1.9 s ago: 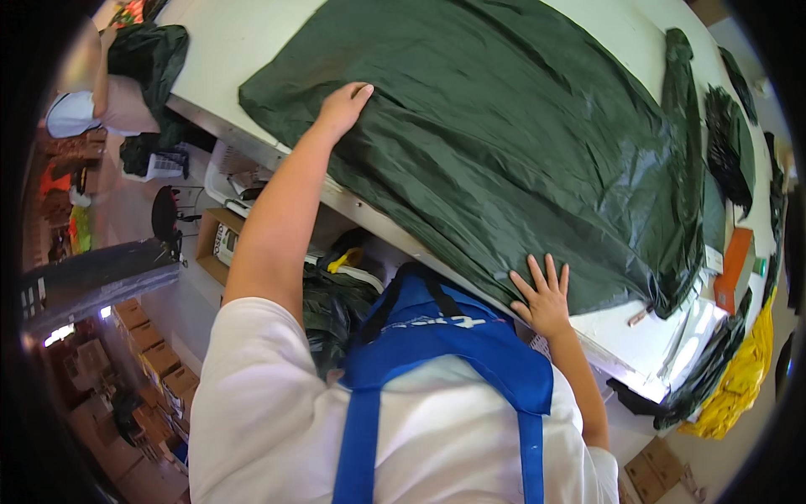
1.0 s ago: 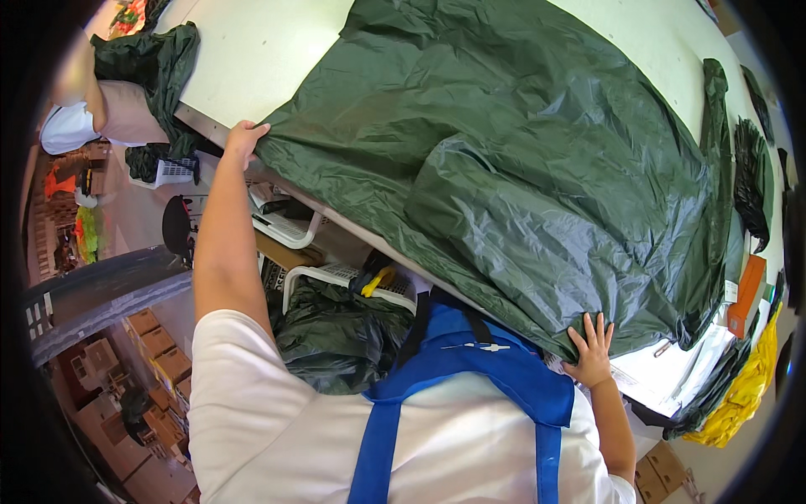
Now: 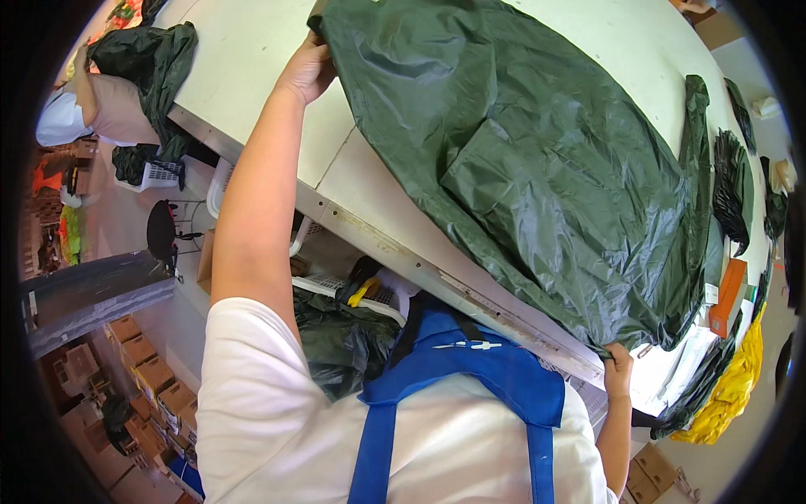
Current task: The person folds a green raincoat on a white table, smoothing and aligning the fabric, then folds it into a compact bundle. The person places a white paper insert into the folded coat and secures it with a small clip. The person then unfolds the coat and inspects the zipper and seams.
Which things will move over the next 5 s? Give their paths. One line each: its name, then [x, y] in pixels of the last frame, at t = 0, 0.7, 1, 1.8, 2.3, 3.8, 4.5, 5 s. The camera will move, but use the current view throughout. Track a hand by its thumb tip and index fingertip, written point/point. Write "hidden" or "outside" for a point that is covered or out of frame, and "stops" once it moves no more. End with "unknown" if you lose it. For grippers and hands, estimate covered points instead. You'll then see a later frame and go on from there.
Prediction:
dark green raincoat: [529, 170] [569, 159] [569, 163] [559, 154] [557, 165] [567, 168] [506, 188] [505, 187]
left hand: [342, 33]/[343, 20] [483, 46]/[486, 49] [526, 89]/[531, 92] [413, 86]/[420, 81] [474, 67]/[480, 79] [489, 33]/[473, 30] [229, 190]/[228, 174] [398, 174]/[387, 137]
right hand: [611, 360]/[606, 352] [657, 327]/[656, 313] [641, 323]/[640, 313] [638, 320]/[640, 316] [638, 321]/[634, 312] [634, 328]/[633, 320] [611, 385]/[616, 369] [577, 354]/[600, 321]

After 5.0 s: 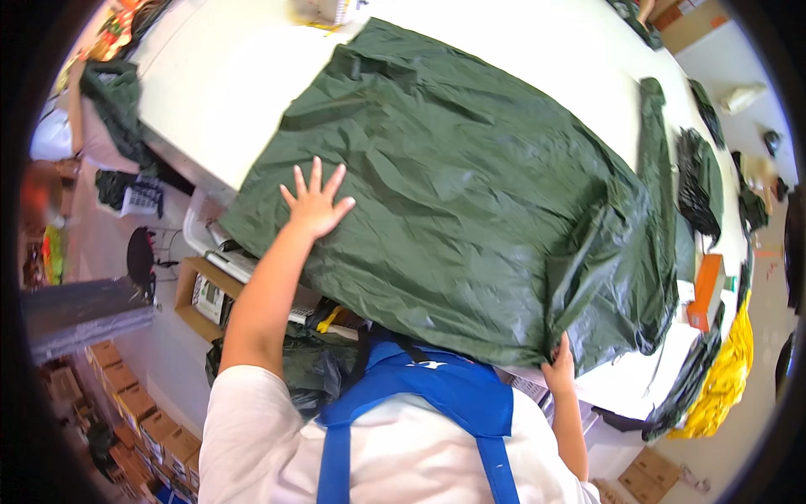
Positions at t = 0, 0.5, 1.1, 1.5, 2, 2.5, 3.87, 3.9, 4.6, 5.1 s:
dark green raincoat: [453, 208] [473, 166] [457, 150] [491, 198] [507, 225] [507, 230] [514, 211] [514, 213] [508, 244] [481, 224]
left hand: [351, 202]/[341, 168] [347, 179]/[340, 147] [348, 150]/[335, 124] [512, 268]/[525, 234] [335, 197]/[369, 206] [363, 220]/[359, 196] [463, 199]/[467, 166] [475, 225]/[481, 194] [473, 284]/[483, 251] [350, 84]/[333, 64]
right hand: [545, 365]/[565, 331] [605, 146]/[606, 137] [585, 112]/[598, 98] [602, 234]/[601, 236] [493, 330]/[516, 291] [532, 379]/[534, 353] [622, 260]/[628, 252] [616, 259]/[623, 250] [631, 366]/[629, 362] [595, 282]/[604, 265]

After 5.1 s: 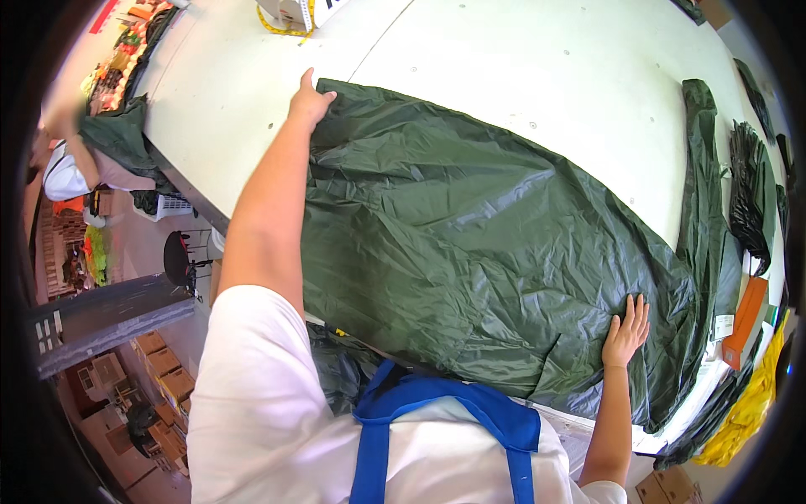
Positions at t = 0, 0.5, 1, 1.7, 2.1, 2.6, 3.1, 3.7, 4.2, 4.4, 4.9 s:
dark green raincoat: [479, 252] [510, 269] [541, 278] [608, 291] [567, 285] [568, 306] [531, 281] [518, 272] [523, 276] [535, 276] [518, 271]
left hand: [332, 92]/[311, 73] [484, 113]/[495, 82] [649, 311]/[668, 294] [653, 308]/[670, 279] [627, 347]/[634, 328] [669, 254]/[673, 243] [477, 215]/[456, 202] [449, 228]/[451, 212] [480, 121]/[491, 124] [495, 109]/[492, 81] [505, 137]/[519, 118]
right hand: [619, 316]/[633, 297] [632, 311]/[638, 296] [709, 184]/[717, 191] [661, 265]/[669, 241] [669, 362]/[681, 344] [668, 363]/[670, 360] [640, 307]/[653, 286] [565, 293]/[600, 240] [613, 256]/[634, 231] [639, 262]/[658, 241] [668, 269]/[675, 247]

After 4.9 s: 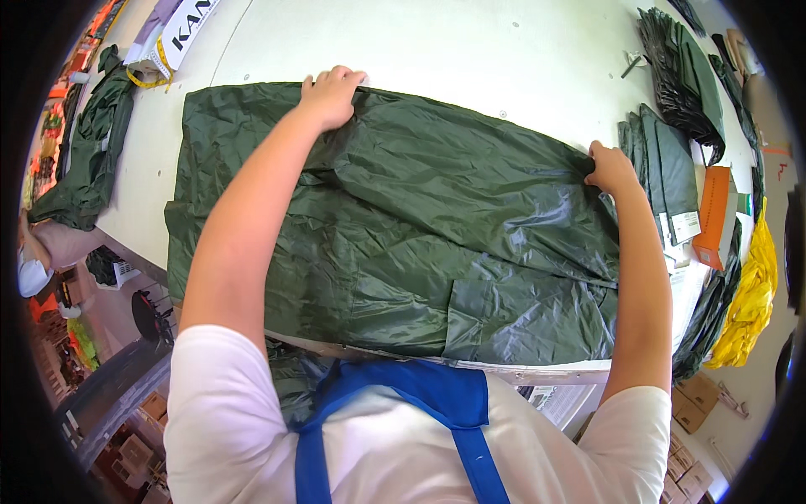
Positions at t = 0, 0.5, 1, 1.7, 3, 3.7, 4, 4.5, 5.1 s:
dark green raincoat: [403, 227] [397, 278] [452, 284] [441, 286] [334, 254] [309, 254] [314, 258] [355, 286] [613, 348]
left hand: [349, 100]/[360, 78] [274, 300]/[271, 298] [349, 312]/[343, 273] [347, 317]/[349, 270] [203, 198]/[190, 179] [198, 249]/[188, 242] [200, 251]/[196, 241] [136, 253]/[142, 226] [718, 394]/[724, 359]
right hand: [591, 179]/[593, 154] [597, 359]/[599, 348] [640, 322]/[650, 292] [626, 316]/[634, 281] [433, 333]/[432, 300] [318, 305]/[311, 266] [322, 297]/[321, 259] [413, 322]/[460, 290] [372, 313]/[378, 287]

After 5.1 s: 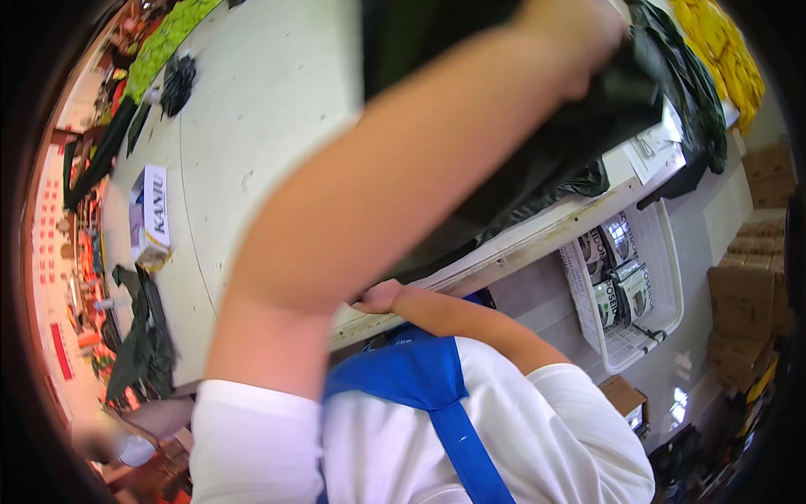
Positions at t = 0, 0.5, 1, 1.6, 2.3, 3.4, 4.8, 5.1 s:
dark green raincoat: [529, 157] [475, 181] [426, 208] [380, 225] [394, 242] [457, 216] [432, 239] [396, 241]
left hand: [620, 26]/[590, 12] [362, 306]/[328, 265] [319, 323]/[304, 294] [306, 327]/[277, 308] [335, 288]/[318, 260] [489, 150]/[515, 145] [480, 165]/[485, 134] [304, 284]/[294, 257]
right hand: [348, 307]/[344, 287] [445, 273]/[437, 268] [548, 189]/[564, 176] [504, 122]/[519, 128] [540, 165]/[549, 172] [547, 237]/[557, 222] [516, 196]/[530, 199] [521, 193]/[531, 193]

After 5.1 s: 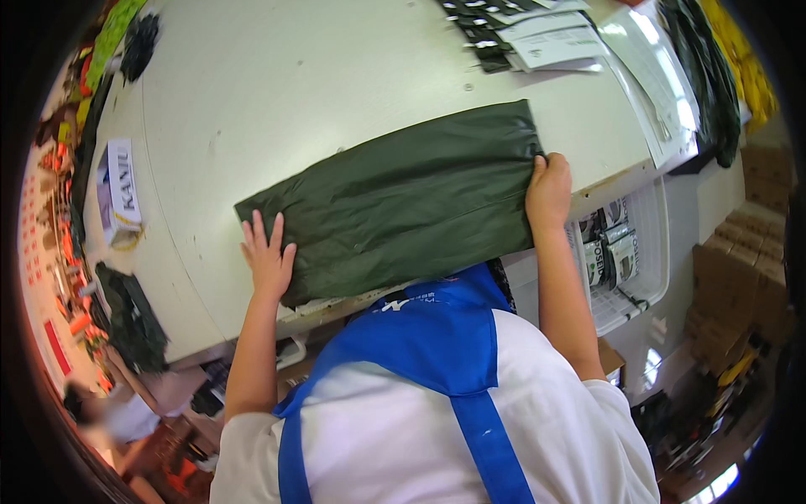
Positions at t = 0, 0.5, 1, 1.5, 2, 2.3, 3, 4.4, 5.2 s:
dark green raincoat: [397, 202] [380, 207] [495, 157] [502, 167] [409, 147] [390, 146] [394, 175] [511, 189] [420, 171]
small pink thread snips: hidden hidden hidden hidden [496, 202] [504, 189] [567, 111] stops
bunch of green pouches with white inserts: [516, 44] [516, 44] [516, 44] [516, 44] [516, 44] [516, 44] [516, 44] [504, 27] [300, 184]
left hand: [292, 244]/[279, 216] [269, 239]/[266, 223] [462, 226]/[469, 178] [445, 227]/[430, 196] [381, 212]/[401, 191] [366, 199]/[378, 186] [368, 220]/[371, 205] [494, 37]/[486, 42] [341, 248]/[330, 216]
right hand: [538, 158]/[549, 159] [374, 204]/[385, 164] [492, 164]/[457, 142] [607, 180]/[608, 170] [432, 214]/[442, 185] [510, 197]/[500, 187] [442, 138]/[434, 154] [527, 256]/[547, 200] [479, 218]/[479, 148]

